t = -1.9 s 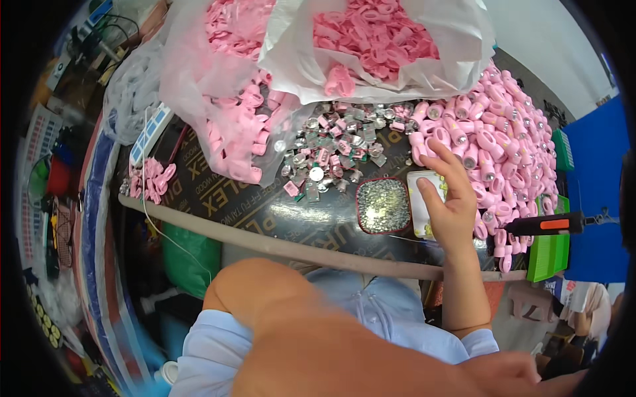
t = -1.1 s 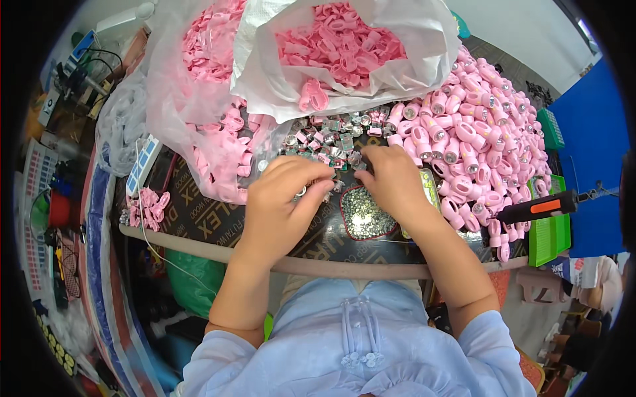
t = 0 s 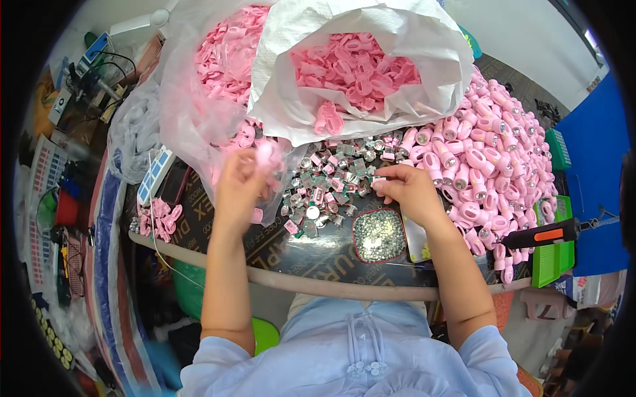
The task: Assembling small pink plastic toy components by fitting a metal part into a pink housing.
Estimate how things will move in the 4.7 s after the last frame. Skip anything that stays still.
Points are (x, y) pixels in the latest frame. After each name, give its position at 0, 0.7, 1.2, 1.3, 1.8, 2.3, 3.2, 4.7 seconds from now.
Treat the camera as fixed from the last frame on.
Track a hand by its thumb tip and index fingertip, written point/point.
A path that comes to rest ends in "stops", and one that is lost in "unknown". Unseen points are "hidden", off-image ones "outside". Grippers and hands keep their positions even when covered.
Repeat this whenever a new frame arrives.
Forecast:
pink plastic housing base half: (266, 154) (354, 232) (361, 232) (362, 233) (362, 235) (371, 241) (346, 225) (343, 239)
small circuit module with metal reflector: (379, 182) (365, 200) (362, 225) (363, 227) (362, 229) (370, 237) hidden (361, 231)
left hand: (269, 168)/(267, 156) (349, 242)/(351, 226) (348, 236)/(349, 226) (348, 237)/(350, 228) (348, 237)/(348, 227) (350, 240)/(351, 234) (353, 230)/(350, 205) (355, 241)/(355, 237)
right hand: (377, 188)/(376, 174) (369, 201)/(365, 188) (365, 231)/(364, 221) (365, 233)/(364, 223) (366, 239)/(364, 222) (370, 252)/(372, 230) (363, 257)/(366, 239) (372, 235)/(378, 219)

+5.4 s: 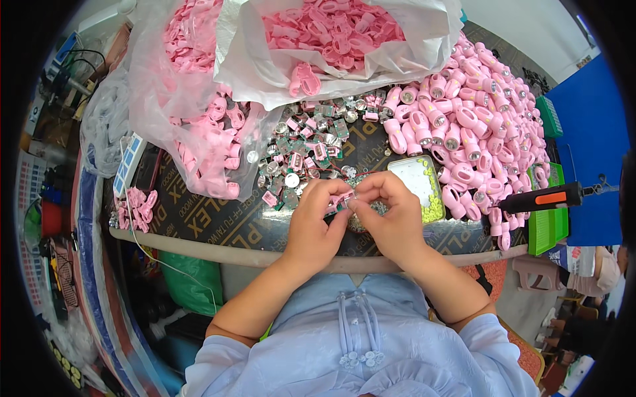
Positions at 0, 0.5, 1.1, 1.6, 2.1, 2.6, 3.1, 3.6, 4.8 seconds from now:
pink plastic housing base half: (336, 202) (338, 207) (335, 209) (322, 196) (314, 200) (328, 198) (338, 188) (334, 186) (349, 214)
small circuit module with metal reflector: (343, 201) (347, 203) (340, 208) (335, 189) (330, 194) (341, 195) (339, 184) (337, 181) hidden
left hand: (346, 212)/(345, 191) (350, 214)/(349, 193) (350, 213)/(347, 195) (340, 199)/(333, 185) (329, 203)/(324, 187) (343, 207)/(340, 187) (334, 204)/(338, 160) (331, 196)/(333, 162) (352, 198)/(364, 191)

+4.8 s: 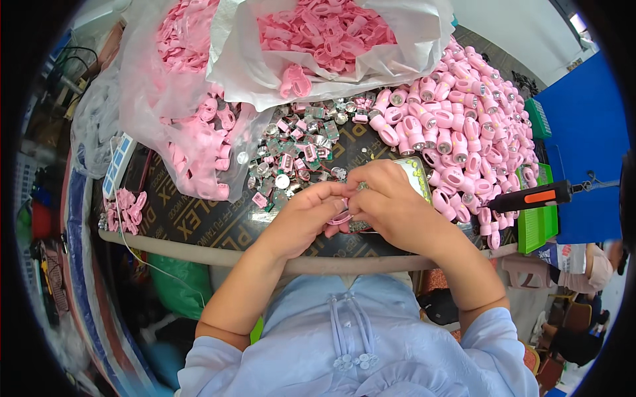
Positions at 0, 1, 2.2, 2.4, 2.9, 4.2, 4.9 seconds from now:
pink plastic housing base half: (339, 215) (327, 187) (328, 191) (326, 186) (335, 190) (346, 197) (344, 196)
pink plastic housing cover half: hidden hidden (320, 100) (321, 101) (334, 179) (346, 187) (344, 187)
left hand: (342, 199)/(354, 192) (325, 184)/(330, 175) (331, 207)/(330, 177) (329, 204)/(327, 170) (333, 203)/(326, 165) (336, 199)/(339, 157) (333, 202)/(331, 165)
right hand: (359, 215)/(361, 208) (323, 71)/(317, 62) (333, 103)/(329, 90) (334, 115)/(331, 98) (350, 200)/(344, 170) (357, 209)/(356, 174) (355, 210)/(353, 176)

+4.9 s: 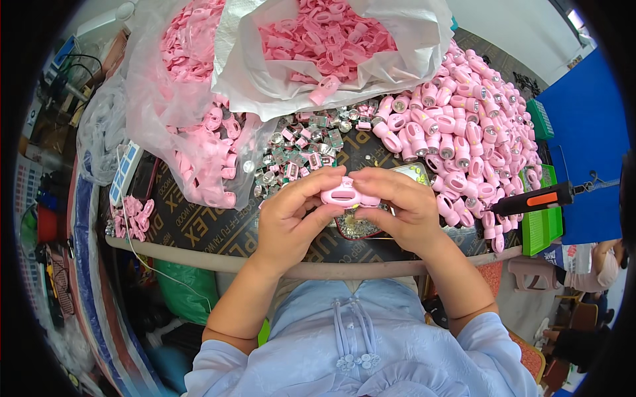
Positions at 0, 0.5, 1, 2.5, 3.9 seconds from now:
pink plastic housing base half: (349, 203) (348, 200) (344, 202) (347, 204) (417, 190)
pink plastic housing cover half: (349, 195) (348, 190) (344, 192) (348, 196) (419, 181)
tiny yellow switch slider: (356, 206) (356, 202) (350, 204) (353, 205) (424, 192)
left hand: (338, 209)/(335, 174) (322, 196)/(328, 166) (316, 190)/(328, 174) (333, 208)/(329, 180) outside
right hand: (359, 217)/(357, 184) (356, 214)/(355, 179) (356, 218)/(351, 182) (356, 212)/(352, 184) (409, 205)/(420, 168)

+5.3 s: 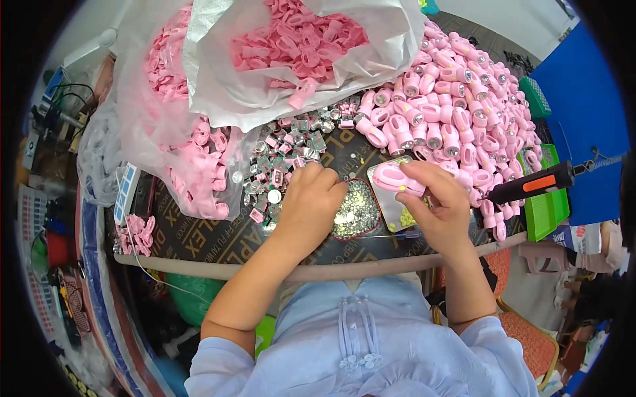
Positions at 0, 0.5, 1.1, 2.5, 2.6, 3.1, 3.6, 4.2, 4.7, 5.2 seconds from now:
pink plastic housing base half: (396, 186) (389, 185) (388, 187) (378, 192) (379, 190) (373, 195) (351, 184) (352, 195) (364, 206) (355, 193)
pink plastic housing cover half: (396, 178) (391, 177) (389, 179) (378, 182) (379, 181) (373, 187) (349, 178) (355, 187) (365, 200) (355, 186)
tiny yellow switch slider: (402, 189) (396, 188) (393, 190) (385, 192) (386, 191) (377, 196) hidden hidden hidden hidden
left hand: (337, 197)/(341, 189) (337, 199)/(343, 189) (345, 204)/(347, 195) (345, 195)/(345, 186) (347, 198)/(345, 184) (361, 209)/(365, 171) (344, 177)/(348, 187) (339, 187)/(349, 185) (356, 217)/(359, 190) (348, 208)/(344, 180)
right hand: (401, 197)/(405, 166) (396, 194)/(397, 167) (394, 197)/(395, 168) (382, 198)/(385, 172) (383, 197)/(386, 170) (378, 207)/(380, 174) (366, 170)/(356, 174) (361, 211)/(353, 182) (364, 214)/(362, 191) (365, 204)/(361, 181)

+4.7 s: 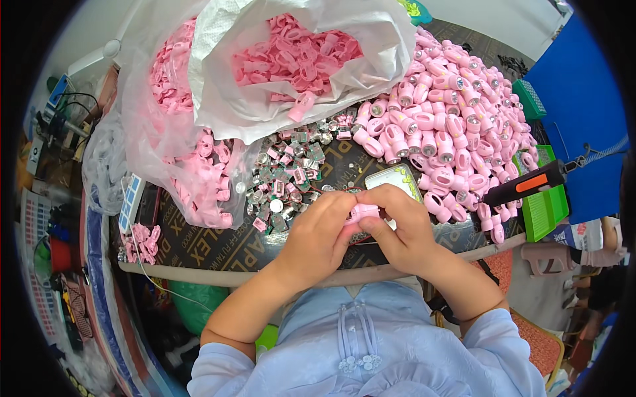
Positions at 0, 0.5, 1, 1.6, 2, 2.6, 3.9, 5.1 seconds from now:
pink plastic housing base half: (362, 213) (353, 202) (353, 210) (356, 234) (358, 229) (355, 205) hidden hidden
small circuit module with metal reflector: (344, 205) (345, 203) (344, 210) (351, 233) (349, 223) (346, 208) hidden hidden
pink plastic housing cover half: (363, 207) (353, 195) (353, 204) hidden hidden (356, 199) hidden hidden
left hand: (355, 224)/(356, 198) (347, 216)/(343, 190) (346, 220)/(345, 197) (363, 246)/(365, 224) (370, 239)/(367, 219) (352, 219)/(350, 189) (342, 191)/(349, 183) (305, 175)/(306, 168)
right hand: (362, 221)/(359, 199) (363, 212)/(358, 190) (358, 217)/(354, 198) (362, 211)/(372, 218) (361, 202)/(377, 215) (363, 216)/(362, 190) (373, 163)/(375, 157) (361, 171)/(351, 162)

